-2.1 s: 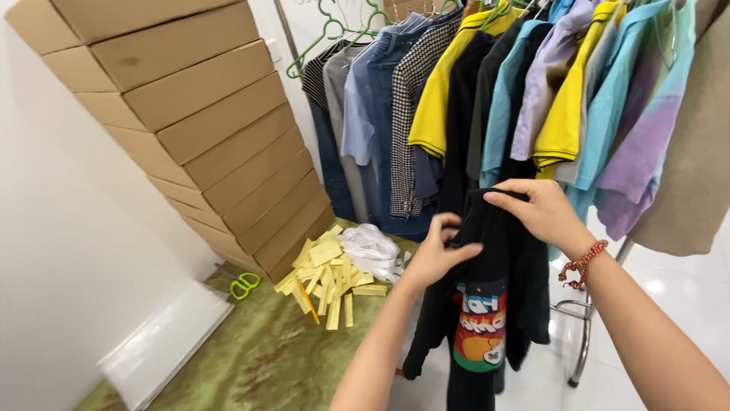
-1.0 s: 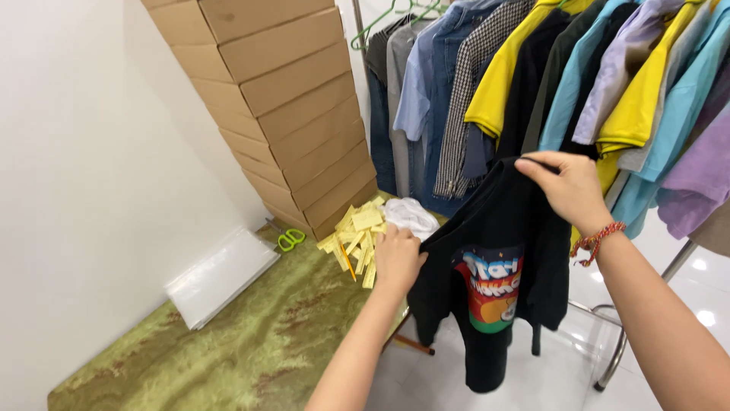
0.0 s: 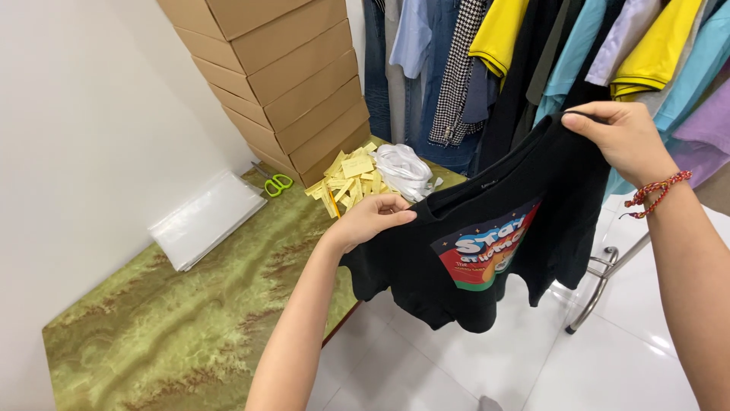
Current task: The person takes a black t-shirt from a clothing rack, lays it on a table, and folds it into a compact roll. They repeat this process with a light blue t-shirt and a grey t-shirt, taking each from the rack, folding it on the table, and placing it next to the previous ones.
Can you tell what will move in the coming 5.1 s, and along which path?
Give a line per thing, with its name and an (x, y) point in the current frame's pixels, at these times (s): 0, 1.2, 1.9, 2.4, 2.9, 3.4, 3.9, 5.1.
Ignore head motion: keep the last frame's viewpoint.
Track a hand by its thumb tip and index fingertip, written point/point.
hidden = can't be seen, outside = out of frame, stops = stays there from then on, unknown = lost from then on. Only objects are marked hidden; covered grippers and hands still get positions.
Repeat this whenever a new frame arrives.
black printed t-shirt: (485, 228) (524, 269) (501, 274) (521, 287) (502, 268) (545, 266) (575, 243) (487, 206)
left hand: (415, 214)/(408, 220) (499, 216)/(498, 214) (509, 210)/(513, 211) (525, 205)/(534, 207) (523, 208)/(528, 193) (512, 233)/(501, 209) (498, 250)/(502, 236) (418, 262)/(406, 265)
right hand: (565, 120)/(562, 115) (553, 218)/(544, 220) (521, 220)/(514, 219) (537, 201)/(539, 192) (529, 203)/(537, 189) (525, 188)/(534, 175) (598, 169)/(615, 155) (549, 139)/(546, 132)

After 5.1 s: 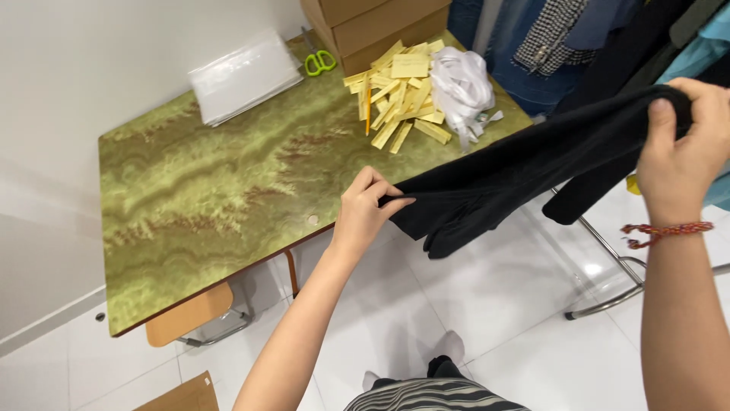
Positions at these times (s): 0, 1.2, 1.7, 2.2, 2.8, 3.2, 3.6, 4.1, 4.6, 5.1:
black printed t-shirt: (519, 166) (145, 264) (162, 202) (212, 211) (198, 208) (198, 207) (199, 203) (230, 219) (232, 221) (236, 218)
left hand: (410, 199)/(396, 197) (31, 326)/(39, 328) (50, 242)/(50, 241) (119, 236)/(117, 232) (135, 232)/(129, 224) (137, 240)/(125, 225) (151, 216)/(122, 186) (197, 244)/(192, 238) (180, 214)/(177, 211) (183, 192)/(180, 183)
right hand: (663, 102)/(664, 90) (141, 160)/(149, 151) (130, 110)/(133, 104) (199, 141)/(210, 139) (166, 196)/(157, 191) (157, 207)/(160, 200) (153, 199)/(192, 200) (197, 198)/(210, 192) (237, 165)/(237, 159) (234, 159)/(237, 151)

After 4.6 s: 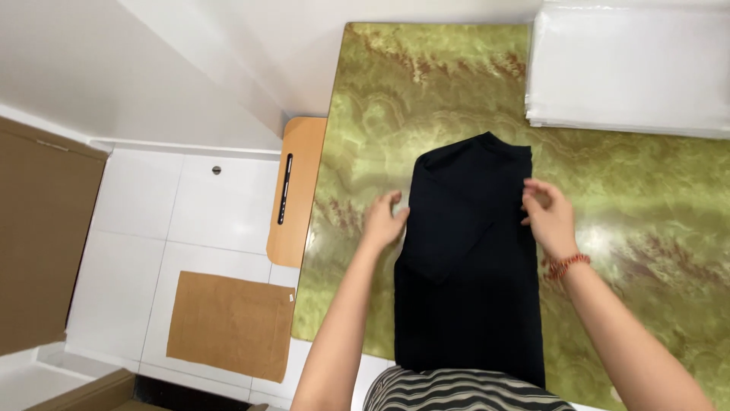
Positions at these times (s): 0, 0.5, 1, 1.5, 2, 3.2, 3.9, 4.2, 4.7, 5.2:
black printed t-shirt: (470, 263) (470, 253) (469, 261) (468, 265) (466, 277) (464, 290) (464, 297) (466, 304) (466, 305) (466, 297)
left hand: (409, 209)/(399, 193) (421, 174)/(419, 154) (409, 184)/(420, 176) (425, 187)/(426, 169) (419, 214)/(420, 210) (402, 240)/(410, 229) (413, 243)/(416, 221) (413, 262)/(420, 251) (413, 271)/(409, 236) (414, 248)/(413, 231)
right hand: (524, 195)/(526, 183) (505, 163)/(512, 151) (519, 184)/(519, 176) (507, 187)/(513, 162) (523, 212)/(521, 204) (524, 241)/(522, 238) (517, 240)/(516, 222) (524, 260)/(526, 251) (517, 271)/(521, 238) (516, 240)/(520, 224)

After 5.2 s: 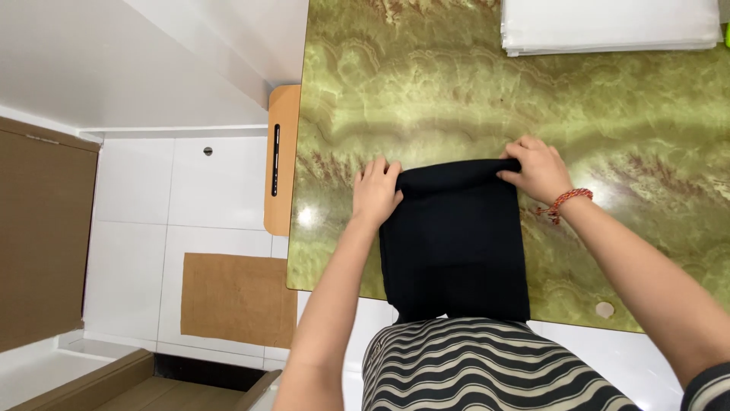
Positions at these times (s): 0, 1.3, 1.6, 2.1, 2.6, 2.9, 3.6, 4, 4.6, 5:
black printed t-shirt: (454, 237) (451, 238) (448, 244) (448, 245) (458, 236) (459, 242) (453, 226) (455, 237) (441, 204) (451, 218)
left hand: (399, 193)/(396, 175) (391, 193)/(390, 169) (389, 189)/(397, 176) (396, 219)/(397, 191) (411, 212)/(409, 185) (412, 212)/(411, 205) (418, 222)/(407, 197) (419, 234)/(422, 210) (413, 219)/(398, 192) (408, 240)/(403, 213)
right hand: (501, 178)/(504, 161) (476, 177)/(485, 157) (476, 196)/(483, 177) (467, 203)/(473, 178) (489, 195)/(485, 177) (473, 205)/(485, 182) (472, 202)/(465, 177) (464, 225)/(464, 192) (468, 201)/(463, 174) (471, 220)/(474, 185)

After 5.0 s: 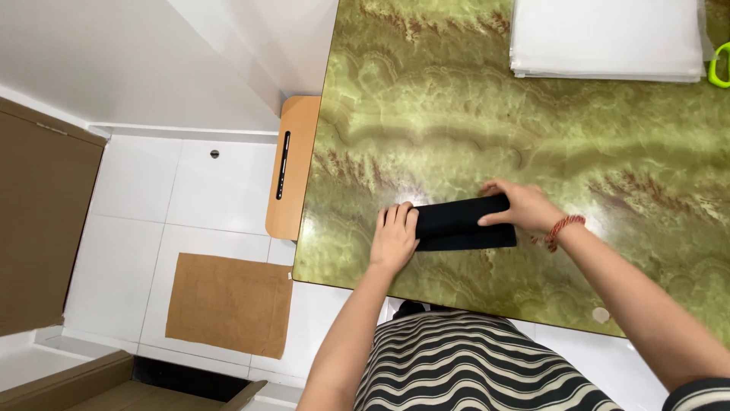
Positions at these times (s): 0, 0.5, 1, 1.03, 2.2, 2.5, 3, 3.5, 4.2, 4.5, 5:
black printed t-shirt: (459, 221) (443, 204) (448, 208) (445, 208) (333, 194) (332, 194) (330, 207) (330, 207) hidden hidden hidden
left hand: (416, 241)/(414, 213) (424, 229)/(409, 200) (434, 240)/(424, 207) (431, 239)/(420, 206) (344, 233)/(307, 210) (347, 235)/(311, 202) (412, 234)/(402, 206) (541, 235)/(546, 210) outside unknown
right hand: (479, 222)/(483, 190) (472, 204)/(471, 174) (456, 227)/(462, 177) (452, 226)/(461, 175) (435, 220)/(440, 185) (435, 221)/(441, 187) (488, 231)/(492, 206) (696, 289)/(719, 274) outside unknown

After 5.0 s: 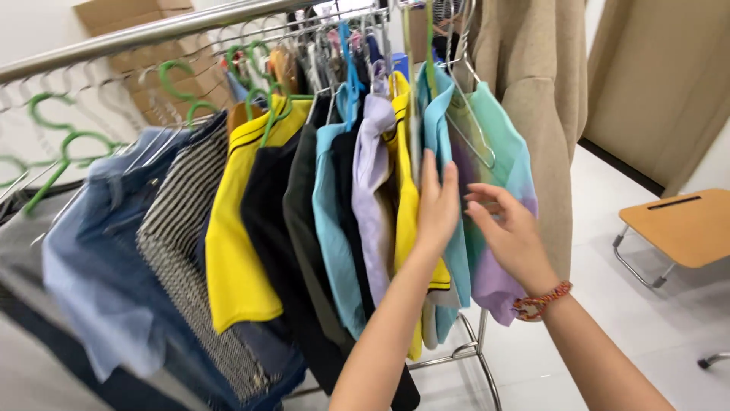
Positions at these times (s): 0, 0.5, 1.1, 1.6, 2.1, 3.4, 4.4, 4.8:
light blue polo shirt: (449, 188) (442, 198) (435, 198) (453, 210) (474, 218) (500, 260) (537, 348) (490, 361)
green plastic hanger: (431, 71) (431, 71) (431, 71) (422, 115) (418, 83) (438, 109) (439, 156) hidden
left hand: (450, 164)/(431, 152) (431, 141)/(438, 148) (439, 176)/(427, 159) (446, 190)/(440, 175) (450, 155)/(434, 122) (455, 194)/(465, 164) (496, 299)/(508, 276) (480, 406)/(469, 405)
right hand: (473, 204)/(470, 185) (441, 185)/(449, 180) (437, 188)/(437, 184) (454, 194)/(449, 185) (475, 180)/(470, 179) (505, 175)/(501, 177) (545, 284)/(537, 283) (498, 296)/(493, 295)

